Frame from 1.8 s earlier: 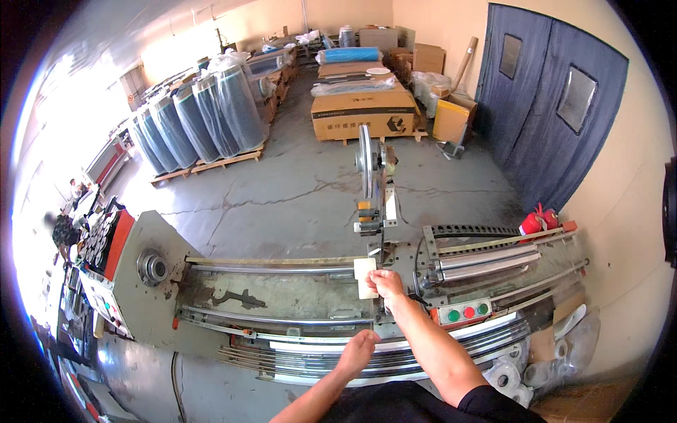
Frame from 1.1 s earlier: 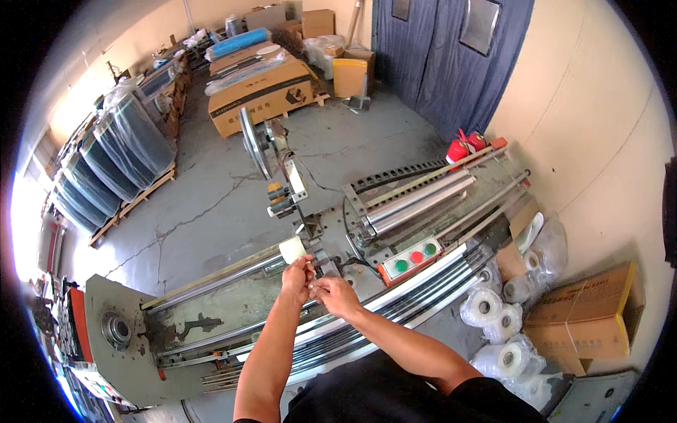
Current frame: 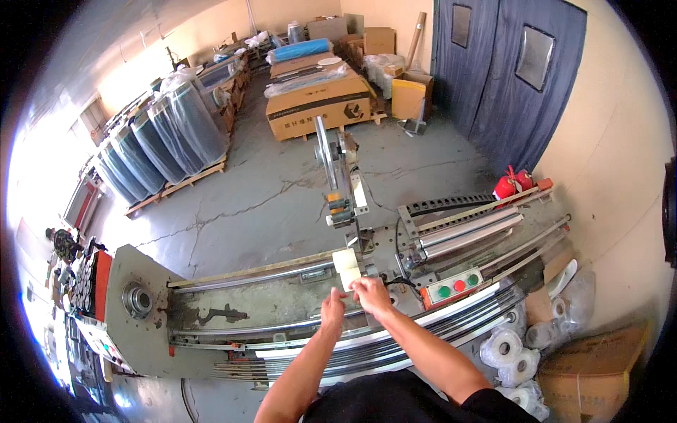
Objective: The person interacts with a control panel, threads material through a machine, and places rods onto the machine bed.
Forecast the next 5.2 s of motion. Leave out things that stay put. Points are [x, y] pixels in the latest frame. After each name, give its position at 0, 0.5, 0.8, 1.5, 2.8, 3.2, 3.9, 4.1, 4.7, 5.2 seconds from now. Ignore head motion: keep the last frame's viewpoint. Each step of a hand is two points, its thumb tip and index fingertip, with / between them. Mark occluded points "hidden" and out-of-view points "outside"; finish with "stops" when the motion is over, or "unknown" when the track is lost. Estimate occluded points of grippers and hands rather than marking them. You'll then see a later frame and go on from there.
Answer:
scrap of clear tape: [347, 293] [358, 296] [351, 291] [357, 313] [372, 317] [368, 314] [373, 334] [351, 319] [381, 356] [476, 376]
left hand: [334, 287]/[346, 296] [352, 277]/[361, 290] [348, 287]/[353, 303] [354, 313]/[363, 327] [369, 316]/[381, 326] [369, 318]/[380, 328] [369, 332]/[383, 340] [346, 318]/[362, 319] [355, 353]/[368, 351] [465, 373]/[478, 373]
right hand: [354, 284]/[351, 287] [361, 306]/[362, 312] [410, 306]/[409, 297] [435, 303]/[432, 290] [384, 302]/[387, 313] [366, 297]/[374, 306] [410, 302]/[418, 289] [374, 357]/[352, 333] [412, 367]/[405, 357] [484, 388]/[483, 380]

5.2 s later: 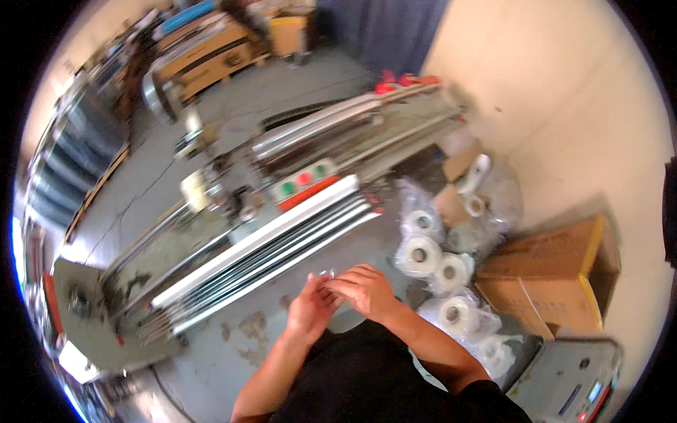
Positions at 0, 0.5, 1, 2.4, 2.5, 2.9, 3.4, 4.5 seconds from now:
left hand: [312, 275]/[336, 275] [421, 267]/[423, 269] [441, 272]/[437, 273] [161, 349]/[167, 359] [160, 349]/[167, 359] [159, 347]/[166, 353] [155, 346]/[167, 345] [161, 339]/[169, 343]
right hand: [340, 292]/[333, 282] [611, 272]/[609, 276] [541, 244]/[541, 245] [286, 292]/[282, 283] [289, 293]/[283, 282] [289, 292]/[282, 282] [286, 290]/[282, 286] [252, 284]/[248, 278]

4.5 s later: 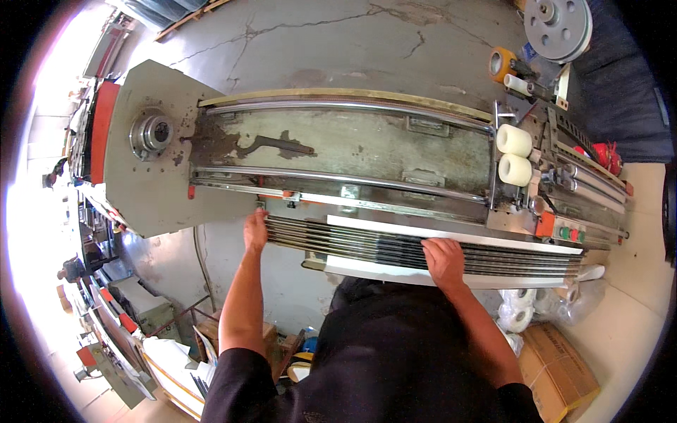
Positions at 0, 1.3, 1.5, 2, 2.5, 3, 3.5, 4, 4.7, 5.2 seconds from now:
long black rod with metal ends: [423, 241] [519, 206] [534, 194] [540, 174] [540, 167] [539, 167] [540, 171] [538, 171] [542, 181] [544, 181]
strip of clear wrapping tape: hidden hidden hidden [516, 116] [516, 116] [500, 119] [498, 120] [497, 117] [490, 125] [500, 124]
left hand: [260, 211]/[265, 216] [304, 186]/[311, 186] [328, 172]/[334, 172] [359, 132]/[366, 136] [391, 111]/[382, 99] [492, 107]/[488, 93] [489, 131]/[484, 131] [487, 115]/[477, 100] [477, 154]/[472, 156] [492, 166]/[484, 166]
right hand: [424, 251]/[424, 242] [522, 217]/[523, 206] [542, 196]/[543, 185] [544, 177]/[545, 165] [534, 172]/[537, 160] [537, 174]/[540, 162] [539, 178]/[542, 164] [539, 180]/[543, 165] [544, 188]/[547, 176] [543, 189]/[547, 175]

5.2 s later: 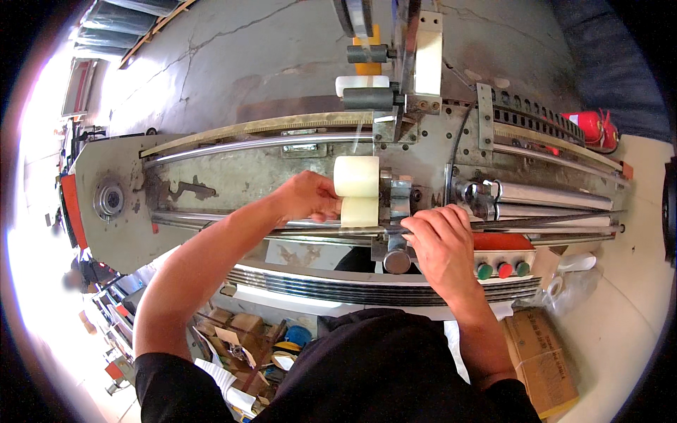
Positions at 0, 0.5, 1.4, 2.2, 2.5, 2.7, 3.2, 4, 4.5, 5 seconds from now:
long black rod with metal ends: [407, 228] [410, 230] [405, 221] [404, 222] [403, 224] [407, 222] [411, 216] [420, 201] [454, 197] [456, 187]
strip of clear wrapping tape: [354, 146] [358, 147] [366, 145] [364, 139] [365, 139] [366, 138] [367, 138] [367, 138] hidden hidden
left hand: [344, 204]/[343, 201] [346, 205]/[332, 216] [352, 231]/[349, 216] [350, 234]/[349, 175] [345, 234]/[345, 177] [345, 227]/[349, 180] [329, 224]/[323, 192] [357, 234]/[360, 187] [363, 228]/[365, 185] [351, 222]/[352, 184]
right hand: [410, 238]/[410, 223] [408, 237]/[409, 224] [411, 231]/[411, 214] [407, 228]/[406, 217] [401, 229]/[403, 216] [365, 230]/[378, 217] [357, 223]/[372, 216] [429, 204]/[433, 201] [407, 224]/[409, 219] [364, 258]/[365, 257]

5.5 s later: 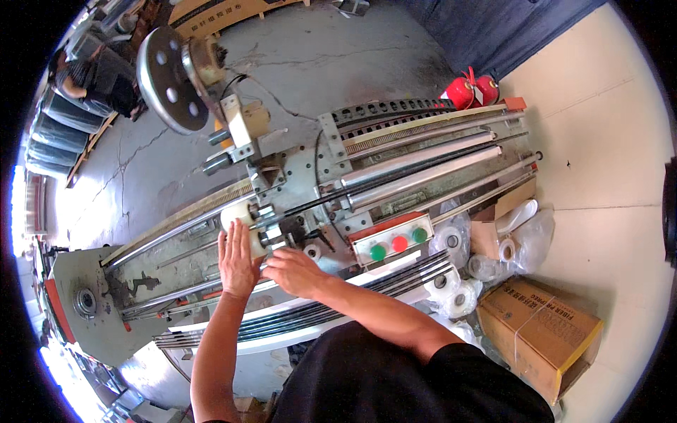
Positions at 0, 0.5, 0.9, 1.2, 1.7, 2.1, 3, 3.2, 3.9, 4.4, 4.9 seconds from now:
long black rod with metal ends: [323, 199] [333, 197] [328, 196] [325, 198] [292, 210] [243, 229] [133, 273] [135, 269] [137, 260] stops
left hand: [260, 257]/[243, 224] [281, 251]/[265, 217] [290, 245]/[274, 212] [285, 247]/[271, 213] [250, 263]/[231, 227] [199, 271]/[188, 248] [127, 300]/[111, 279] [129, 298]/[114, 277] [141, 342]/[129, 328] [154, 385]/[152, 380] [158, 392]/[160, 391]
right hand: [275, 276]/[268, 274] [441, 248]/[452, 223] [398, 267]/[394, 246] [353, 293]/[342, 276] [299, 312]/[288, 298] [219, 336]/[211, 324] [154, 349]/[145, 337] [157, 349]/[150, 337] [135, 355]/[129, 347] [90, 377]/[83, 371] [85, 360]/[76, 352]

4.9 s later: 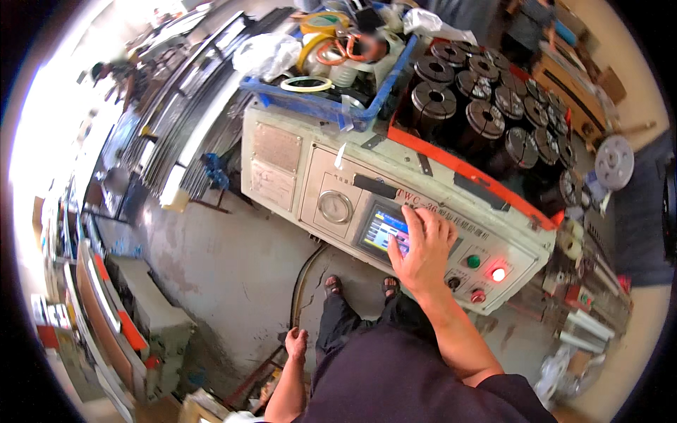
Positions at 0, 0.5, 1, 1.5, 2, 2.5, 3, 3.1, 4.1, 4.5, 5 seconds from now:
long black rod with metal ends: [595, 258] [595, 258] [595, 258] [595, 258] [595, 258] [595, 258] [595, 258] [595, 258] [597, 262] [584, 265] [574, 265]
left hand: [306, 329]/[300, 325] [274, 286]/[272, 283] [281, 291]/[280, 287] [279, 288]/[277, 284] [285, 290]/[283, 286] [317, 296]/[317, 287] [526, 340]/[542, 318] [560, 311]/[574, 287] [561, 260]/[575, 239] [560, 261]/[574, 242] [552, 241]/[557, 229]
right hand: [397, 238]/[411, 209] [398, 231]/[415, 211] [401, 240]/[422, 216] [391, 244]/[420, 214] [423, 265]/[449, 230] [439, 294]/[471, 275] [533, 351]/[551, 346] [537, 357]/[552, 351] [594, 303]/[603, 294] [620, 289]/[619, 290] [619, 294]/[618, 292]

